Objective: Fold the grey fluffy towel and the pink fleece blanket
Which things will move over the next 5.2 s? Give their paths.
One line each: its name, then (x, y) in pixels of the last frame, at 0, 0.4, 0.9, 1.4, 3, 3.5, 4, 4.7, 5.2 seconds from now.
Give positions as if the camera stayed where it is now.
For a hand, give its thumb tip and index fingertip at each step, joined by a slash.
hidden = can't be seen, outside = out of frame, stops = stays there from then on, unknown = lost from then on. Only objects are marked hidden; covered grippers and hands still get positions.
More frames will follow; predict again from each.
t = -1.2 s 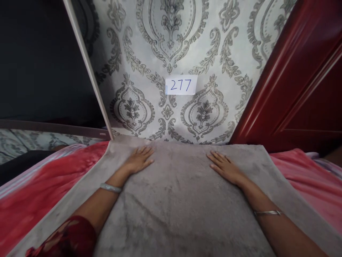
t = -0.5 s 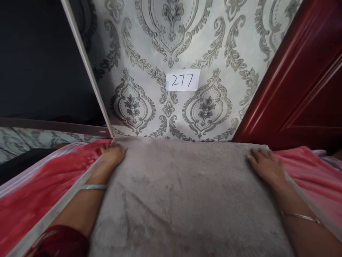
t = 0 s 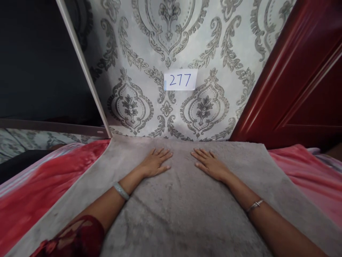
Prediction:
grey fluffy towel: (181, 208) (181, 208) (181, 208) (181, 208) (185, 220) outside stops
left hand: (169, 168)/(172, 155) (133, 151)/(130, 144) (126, 149)/(123, 143) (109, 167)/(107, 160) unknown
right hand: (195, 164)/(191, 154) (224, 156)/(225, 147) (228, 155)/(226, 147) (261, 184)/(258, 174) outside outside outside outside outside

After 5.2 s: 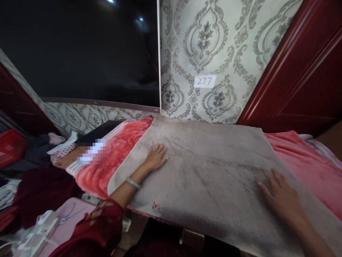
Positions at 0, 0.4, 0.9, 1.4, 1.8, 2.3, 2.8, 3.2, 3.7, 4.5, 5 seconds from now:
left hand: (167, 158)/(167, 148) (144, 146)/(143, 141) (162, 138)/(159, 133) (165, 133)/(165, 128) (156, 128)/(154, 125) (169, 138)/(169, 133) (168, 134)/(164, 130) (166, 134)/(163, 130) (165, 136)/(161, 131) (166, 134)/(162, 130) (164, 143)/(164, 137)
right hand: (262, 183)/(263, 170) (245, 181)/(246, 172) (244, 180)/(244, 171) (244, 182)/(245, 172) (244, 181)/(244, 171) (243, 176)/(244, 166) (251, 153)/(252, 148) (240, 144)/(240, 139) (249, 136)/(252, 133) (232, 146)/(232, 141) (282, 180)/(286, 176)

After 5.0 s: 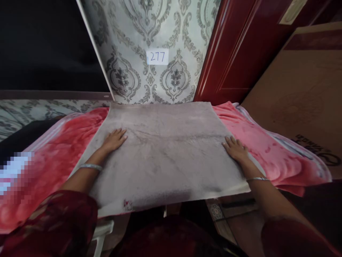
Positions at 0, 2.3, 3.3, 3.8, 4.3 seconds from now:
left hand: (126, 136)/(125, 130) (101, 171)/(98, 161) (99, 140)/(95, 138) unknown
right hand: (223, 142)/(225, 137) (229, 166)/(227, 150) (225, 141)/(228, 138) (227, 130)/(226, 133) (232, 129)/(230, 131)

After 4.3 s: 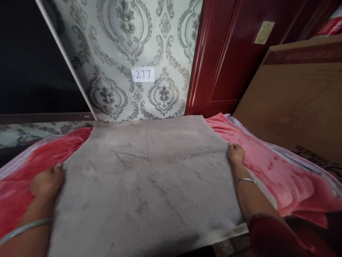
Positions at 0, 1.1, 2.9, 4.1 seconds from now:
grey fluffy towel: (152, 173) (160, 175) (155, 174) (151, 176)
left hand: (60, 163)/(56, 171) (74, 172)/(76, 167) (65, 167)/(65, 169) (101, 173)/(97, 173)

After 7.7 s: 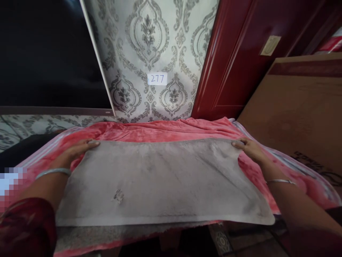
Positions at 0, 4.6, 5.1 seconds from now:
grey fluffy towel: (166, 182) hidden (169, 174)

